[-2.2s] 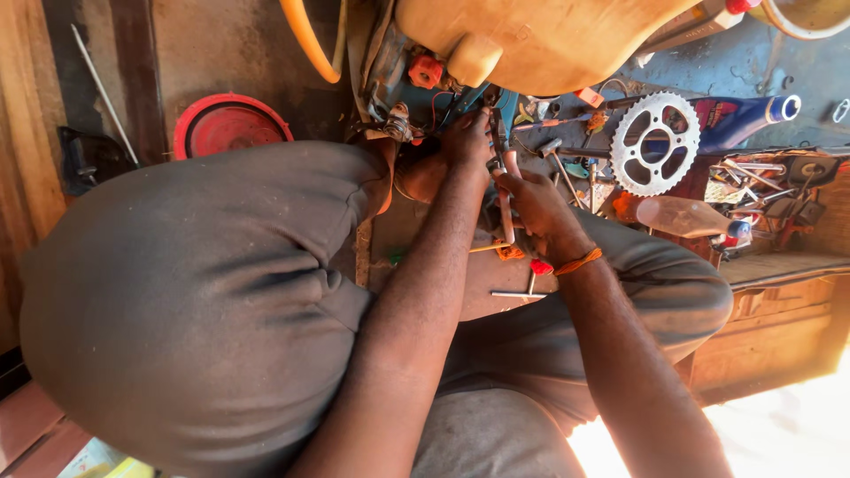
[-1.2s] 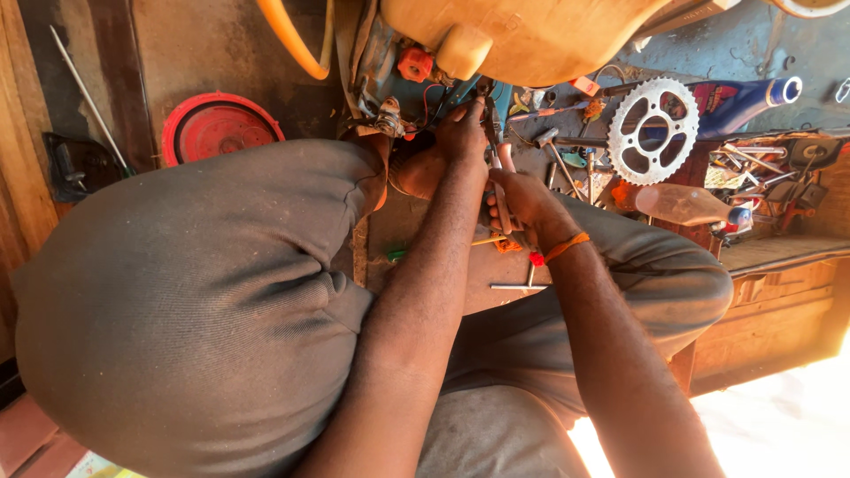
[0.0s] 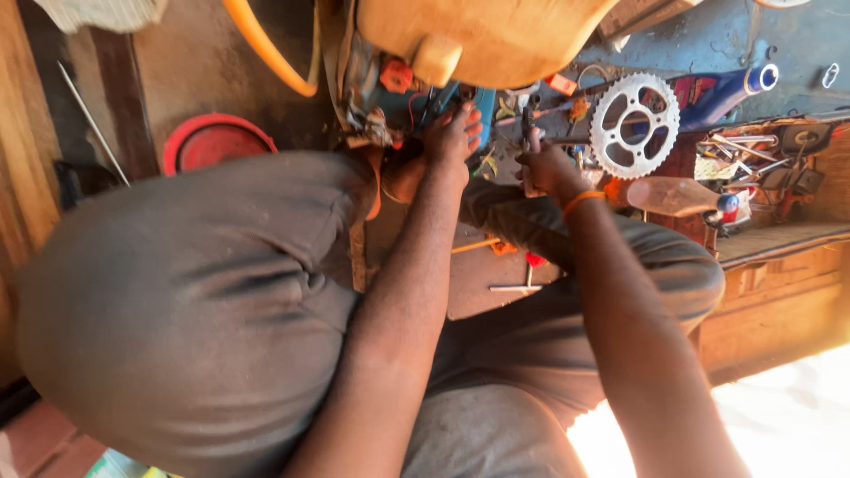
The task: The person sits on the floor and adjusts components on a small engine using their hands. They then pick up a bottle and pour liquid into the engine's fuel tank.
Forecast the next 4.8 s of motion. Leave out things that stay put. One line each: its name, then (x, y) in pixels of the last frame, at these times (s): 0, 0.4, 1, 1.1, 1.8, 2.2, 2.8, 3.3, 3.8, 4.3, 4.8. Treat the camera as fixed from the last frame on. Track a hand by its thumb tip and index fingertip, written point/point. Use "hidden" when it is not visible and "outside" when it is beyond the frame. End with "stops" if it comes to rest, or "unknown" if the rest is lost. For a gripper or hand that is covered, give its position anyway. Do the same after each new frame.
pliers with orange-red handles: (533, 143) hidden hidden hidden (521, 123) stops
left hand: (475, 88)/(475, 91) (467, 86)/(475, 89) (457, 77)/(473, 83) (455, 76)/(471, 80) (452, 79)/(465, 83) (442, 120)/(439, 105) (444, 127)/(456, 103) (441, 118)/(452, 107) (453, 116)/(456, 112) (477, 110)/(467, 109) (486, 98)/(473, 99)
right hand: (512, 151)/(516, 158) (492, 96)/(490, 99) (480, 82)/(475, 83) (478, 80)/(473, 82) (474, 84)/(469, 80) (448, 99)/(451, 93) (473, 132)/(477, 129) (467, 94)/(471, 100) (482, 107)/(477, 107) (475, 117)/(478, 114) (477, 131)/(474, 133)

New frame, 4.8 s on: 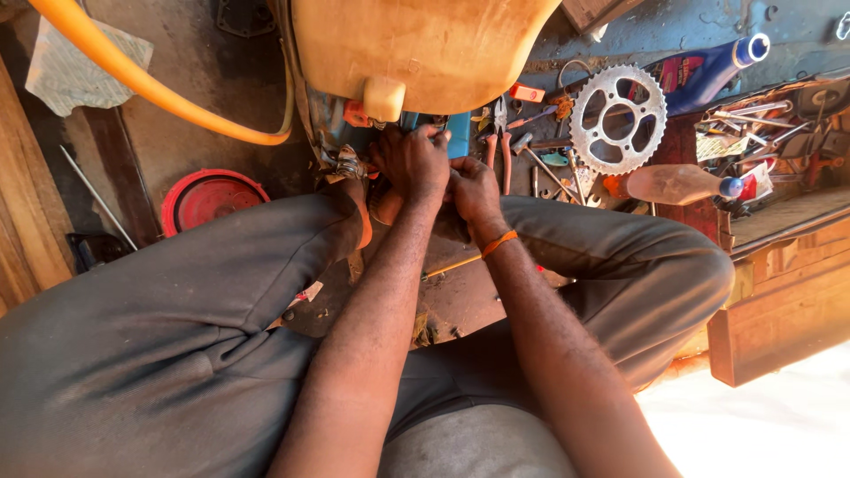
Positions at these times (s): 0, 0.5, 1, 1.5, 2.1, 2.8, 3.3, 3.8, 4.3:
left hand: (447, 132)/(434, 134) (457, 147)/(447, 150) (457, 136)/(445, 138) (464, 129)/(449, 131) (449, 135)/(437, 134) (452, 134)/(444, 134) (453, 144)/(444, 144) (446, 137)/(440, 138) (446, 139)/(441, 135)
right hand: (443, 165)/(441, 167) (448, 164)/(451, 165) (449, 166)/(457, 153) (436, 151)/(444, 139) (441, 163)/(440, 162) (457, 146)/(460, 148) (452, 157)/(455, 156) (457, 147)/(460, 149) (458, 149)/(462, 150)

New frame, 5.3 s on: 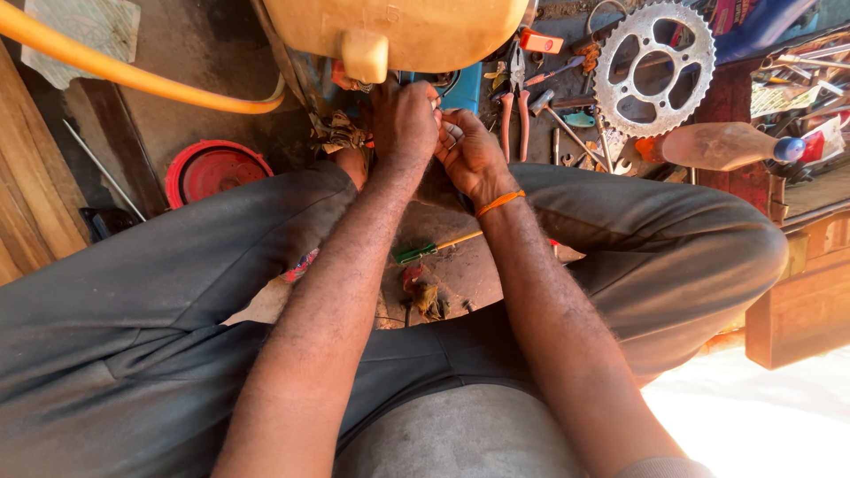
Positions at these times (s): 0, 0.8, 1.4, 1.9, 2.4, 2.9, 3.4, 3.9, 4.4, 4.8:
left hand: (434, 109)/(429, 98) (389, 120)/(381, 103) (383, 107)/(378, 102) (385, 96)/(370, 100) (378, 107)/(365, 94) (380, 108)/(366, 98) (397, 113)/(381, 112) (385, 126)/(379, 126) (376, 127)/(372, 113) (382, 123)/(373, 115)
right hand: (451, 108)/(442, 111) (439, 106)/(441, 109) (421, 97)/(426, 94) (397, 90)/(388, 77) (402, 93)/(404, 80) (389, 93)/(381, 94) (401, 111)/(395, 120) (389, 106)/(382, 115) (390, 120)/(386, 123) (392, 118)/(386, 122)

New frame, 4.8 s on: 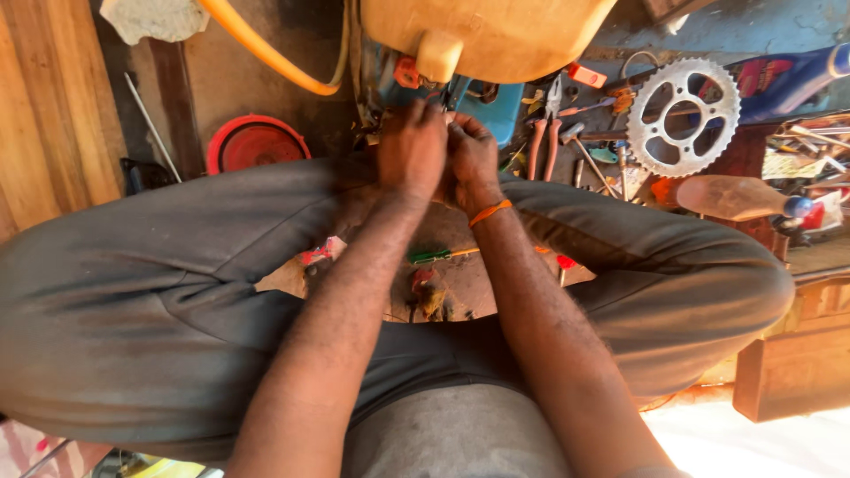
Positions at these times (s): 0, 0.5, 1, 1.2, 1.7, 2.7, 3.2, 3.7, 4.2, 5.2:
thin red wire: hidden hidden hidden hidden hidden hidden hidden (444, 93) (436, 97) (449, 122)
left hand: (442, 117)/(434, 108) (435, 114)/(433, 91) (436, 113)/(436, 89) (436, 107)/(431, 91) (437, 101)/(429, 96) (441, 122)/(438, 106) (441, 97)/(429, 106) (443, 98)/(431, 96) (443, 97)/(431, 91) (446, 121)/(443, 114)
right hand: (449, 115)/(442, 118) (445, 107)/(438, 111) (447, 110)/(441, 115) (449, 116)/(443, 116) (451, 114)/(442, 111) (452, 116)/(450, 115) (441, 118)/(442, 119) (461, 109)/(456, 106) (473, 71)/(465, 71) (458, 111)/(460, 110)

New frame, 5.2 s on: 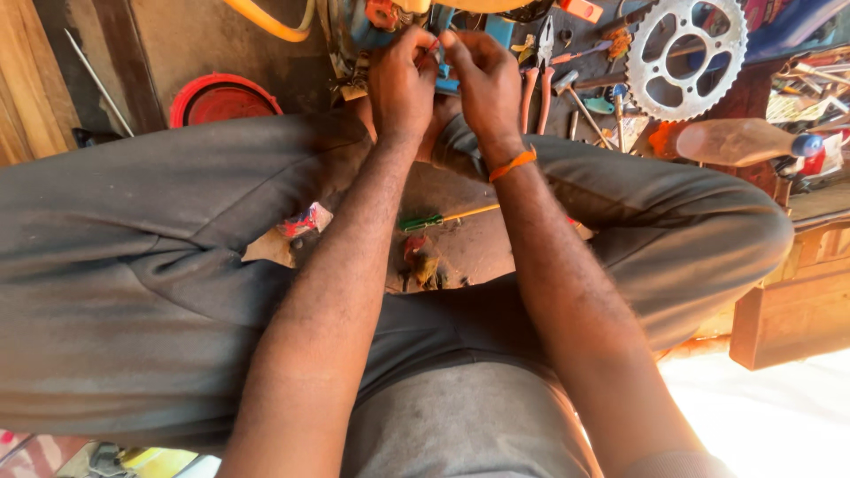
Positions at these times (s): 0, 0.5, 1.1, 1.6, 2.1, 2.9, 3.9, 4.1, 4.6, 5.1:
thin red wire: (437, 53) (439, 65) (441, 85) (429, 92) (423, 83) (428, 58) (428, 56) (429, 57) hidden hidden
left hand: (433, 52)/(430, 43) (431, 31)/(434, 32) (424, 34)/(426, 40) (430, 33)/(421, 44) stops
right hand: (446, 38)/(449, 39) (468, 56)/(465, 59) (472, 87)/(471, 83) (465, 109)/(473, 103) (449, 93)/(443, 88) (438, 45)/(435, 44) (442, 39)/(435, 48) (447, 36)/(442, 36) (432, 49)/(428, 45) (435, 50)/(433, 53)

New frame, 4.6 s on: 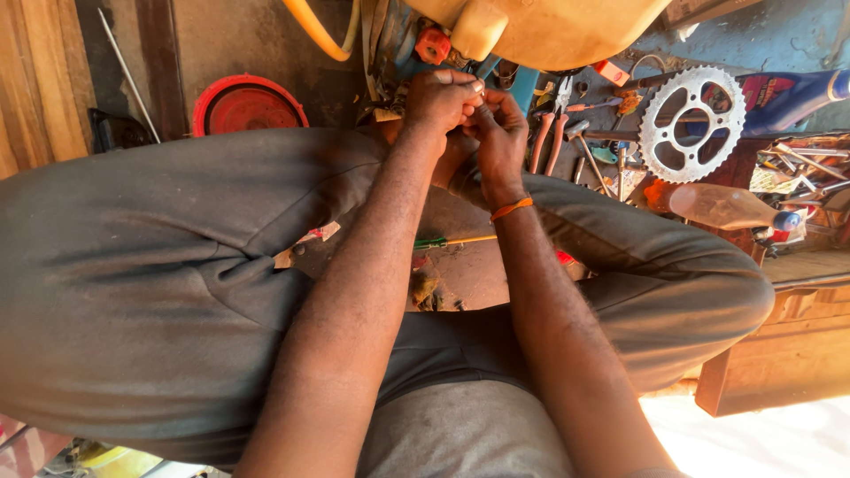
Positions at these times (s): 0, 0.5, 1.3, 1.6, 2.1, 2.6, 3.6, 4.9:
left hand: (482, 81)/(483, 83) (478, 80)/(478, 83) (482, 75)/(475, 84) (472, 92)/(471, 85) (467, 85)/(468, 83) (473, 100)/(467, 72) (468, 91)/(464, 80) (473, 86)/(460, 88)
right hand: (477, 99)/(473, 95) (480, 101)/(476, 102) (482, 97)/(479, 100) (494, 104)/(485, 102) (477, 108)/(467, 105) (486, 103)/(475, 105) (481, 99)/(475, 106) (487, 123)/(489, 120)

